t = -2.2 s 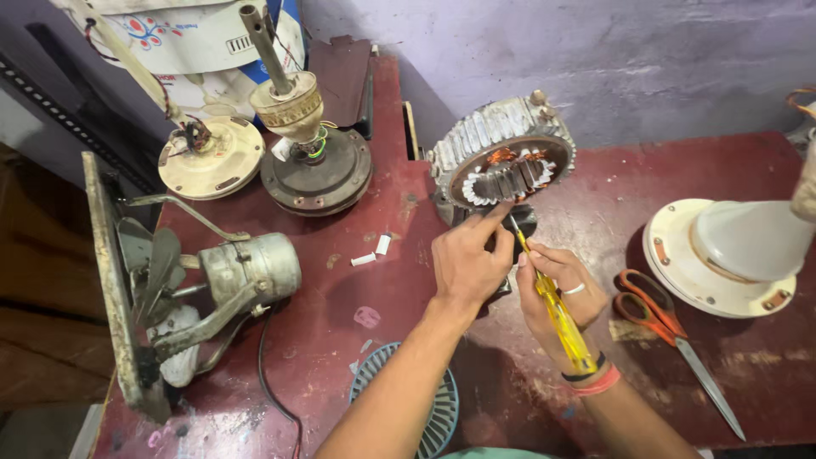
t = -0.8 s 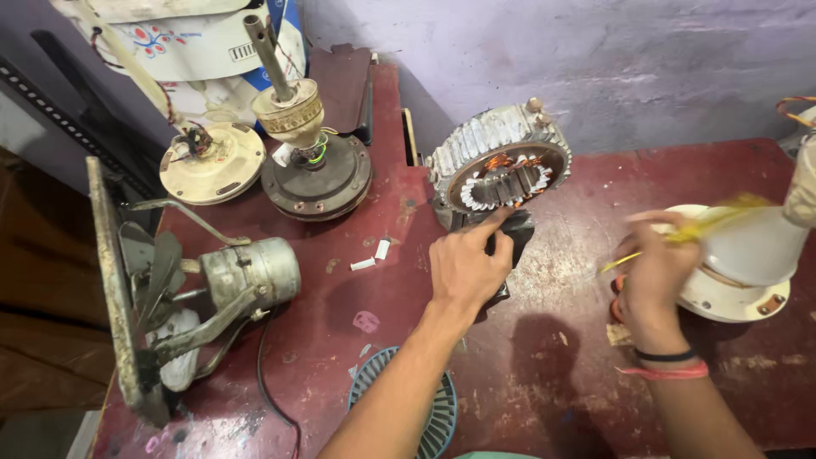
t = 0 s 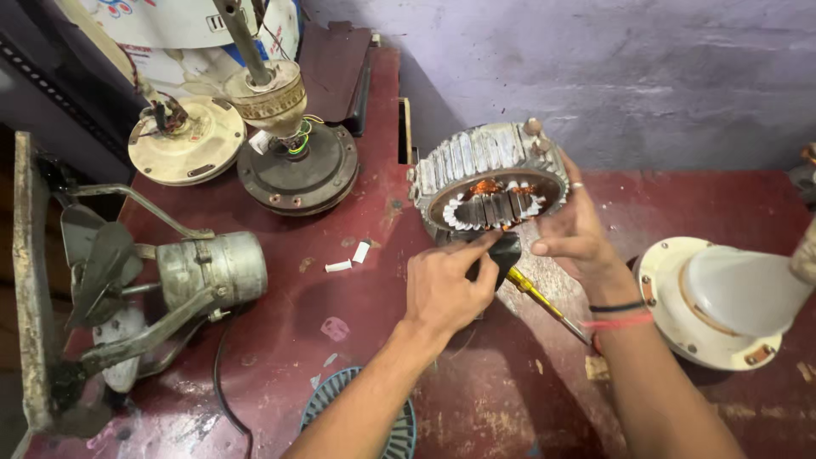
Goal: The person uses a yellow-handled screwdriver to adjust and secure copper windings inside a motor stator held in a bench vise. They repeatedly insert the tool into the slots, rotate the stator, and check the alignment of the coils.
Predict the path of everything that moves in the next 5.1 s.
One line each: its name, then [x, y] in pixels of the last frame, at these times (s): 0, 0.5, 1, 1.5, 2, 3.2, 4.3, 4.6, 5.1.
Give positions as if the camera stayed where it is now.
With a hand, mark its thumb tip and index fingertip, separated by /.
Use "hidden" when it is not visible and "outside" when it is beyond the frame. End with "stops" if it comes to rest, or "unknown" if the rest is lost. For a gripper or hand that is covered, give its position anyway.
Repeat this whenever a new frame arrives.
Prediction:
left hand: [489, 257]/[498, 232] [484, 255]/[495, 230] [489, 257]/[495, 234] [489, 258]/[498, 234] [485, 261]/[500, 237] [480, 260]/[490, 238] [491, 257]/[482, 262] [511, 266]/[513, 249] [518, 275]/[535, 248]
right hand: [537, 251]/[549, 152] [517, 238]/[507, 184] [507, 239]/[501, 199] [508, 236]/[509, 191] [510, 237]/[510, 186] [499, 239]/[501, 193] [528, 255]/[543, 184] [528, 268]/[539, 250] [499, 346]/[514, 328]

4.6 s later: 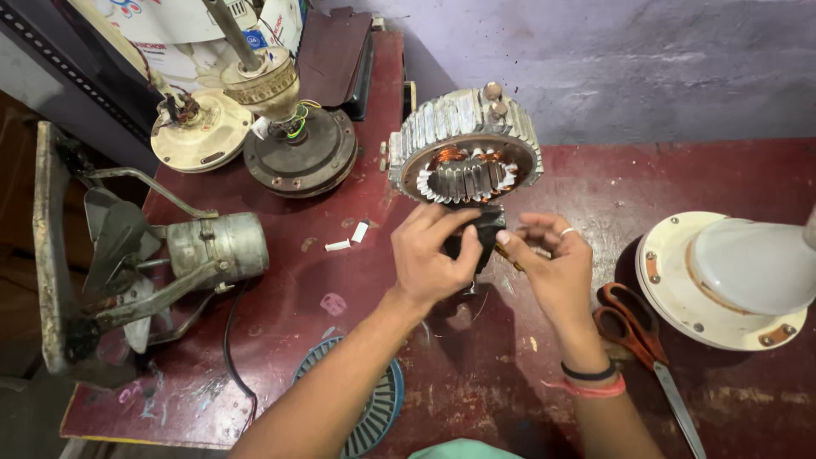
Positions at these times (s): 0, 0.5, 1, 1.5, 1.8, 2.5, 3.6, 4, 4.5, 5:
left hand: [472, 229]/[474, 212] [482, 239]/[497, 212] [459, 237]/[476, 216] [442, 233]/[457, 215] [454, 219]/[449, 215] [465, 219]/[461, 210] [369, 119]/[425, 131] [401, 113]/[434, 129] stops
right hand: [506, 237]/[520, 220] [474, 313]/[491, 296] [493, 311]/[497, 298] [505, 240]/[507, 229] [506, 203]/[514, 194] [480, 224]/[487, 203] [476, 190]/[485, 203] [472, 183]/[478, 191] [468, 180]/[477, 182] [473, 225]/[486, 213]

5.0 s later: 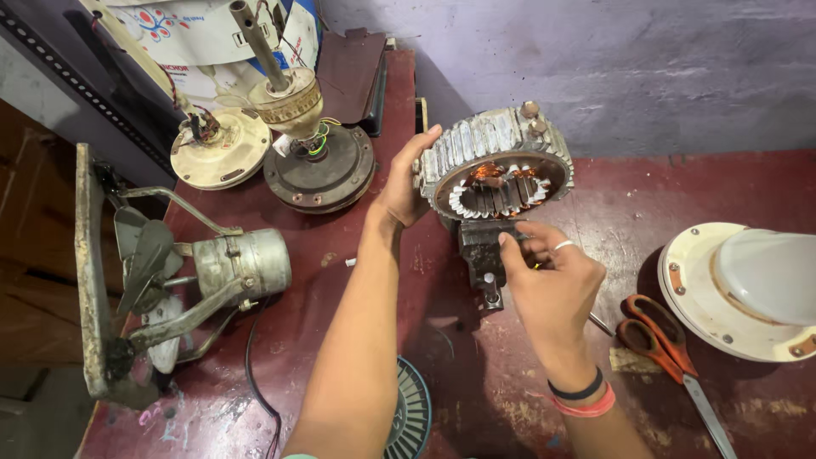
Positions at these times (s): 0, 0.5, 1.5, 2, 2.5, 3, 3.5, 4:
right hand: [509, 236]/[522, 223] [511, 236]/[521, 229] [513, 211]/[523, 209] [517, 215]/[524, 216] [527, 230]/[532, 231] [503, 223]/[536, 158] [507, 223]/[514, 167] [514, 234]/[537, 228]

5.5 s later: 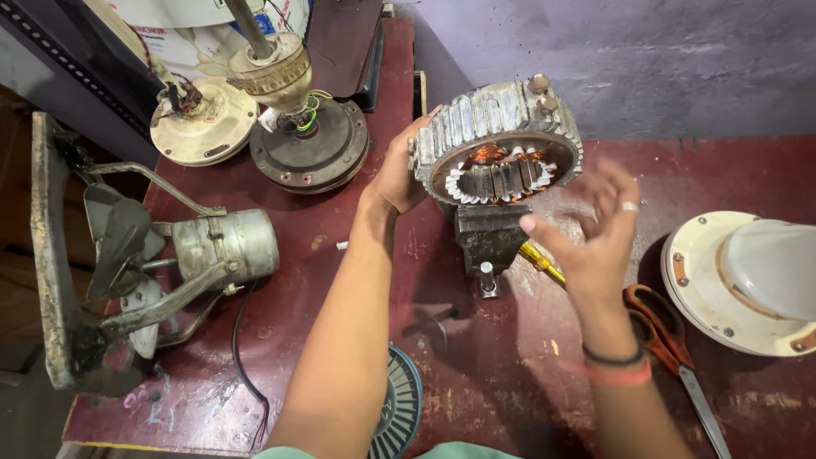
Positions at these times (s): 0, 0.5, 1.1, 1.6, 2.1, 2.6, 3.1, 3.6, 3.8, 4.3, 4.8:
left hand: [430, 112]/[463, 113] [430, 112]/[464, 117] [427, 123]/[458, 121] [429, 130]/[451, 133] [428, 121]/[454, 125] [429, 120]/[455, 121] [428, 120]/[456, 124] [422, 108]/[462, 115] [364, 71]/[399, 89] [290, 17]/[323, 45] [401, 440]/[391, 319]
right hand: [527, 219]/[601, 162] [517, 204]/[528, 138] [520, 208]/[528, 144] [520, 210]/[532, 142] [526, 213]/[548, 205] [533, 219]/[538, 220] [528, 301]/[530, 294] [517, 206]/[542, 120] [517, 208]/[526, 139] [522, 212]/[545, 118] [569, 359]/[563, 331]

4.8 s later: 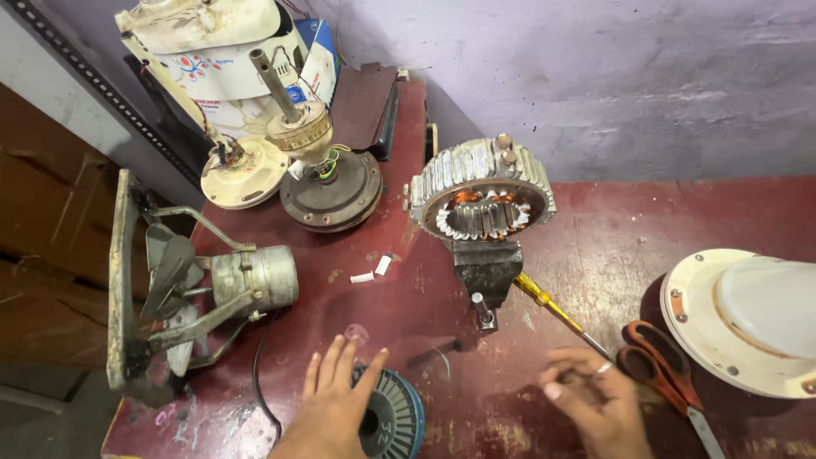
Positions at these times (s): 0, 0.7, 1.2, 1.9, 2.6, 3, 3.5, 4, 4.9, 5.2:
blue spool of copper wire: [379, 414] [428, 436] [386, 376] [311, 348] [269, 360] [250, 394] [315, 418] [299, 424] stops
left hand: [386, 457]/[383, 341] outside/[403, 340] [364, 453]/[332, 304] [318, 414]/[236, 304] [242, 400]/[238, 294] [217, 422]/[224, 321] outside/[311, 361] [455, 330]/[444, 281] [514, 285]/[530, 249] [506, 285]/[529, 249]
right hand: [550, 387]/[546, 359] [514, 403]/[442, 356] [577, 394]/[562, 388] [645, 338]/[635, 346] [721, 315]/[716, 329] [752, 312]/[747, 334] [600, 415]/[602, 412] [574, 431]/[560, 390] [540, 275]/[549, 256] [541, 298]/[547, 281]

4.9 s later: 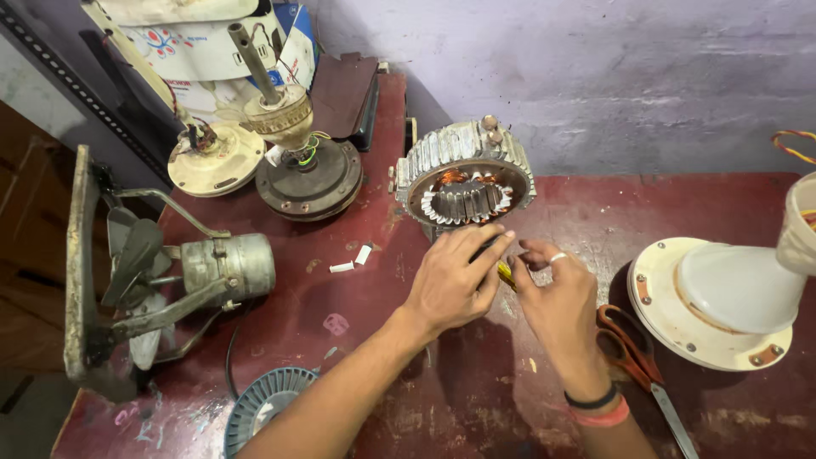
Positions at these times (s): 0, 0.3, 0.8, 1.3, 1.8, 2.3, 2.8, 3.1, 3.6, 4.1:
left hand: [494, 268]/[510, 232] [485, 269]/[508, 233] [495, 265]/[503, 238] [489, 256]/[484, 238] [476, 242]/[468, 238] [439, 240]/[447, 232] [375, 145]/[417, 157] [406, 141]/[439, 149] [411, 161]/[432, 163] [409, 161]/[431, 164]
right hand: [518, 260]/[526, 242] [519, 281]/[524, 266] [511, 267]/[518, 254] [488, 238]/[488, 227] [500, 241]/[508, 223] [487, 240]/[484, 222] [465, 236]/[466, 209] [457, 237]/[458, 202] [452, 227]/[455, 186] [471, 242]/[492, 232]

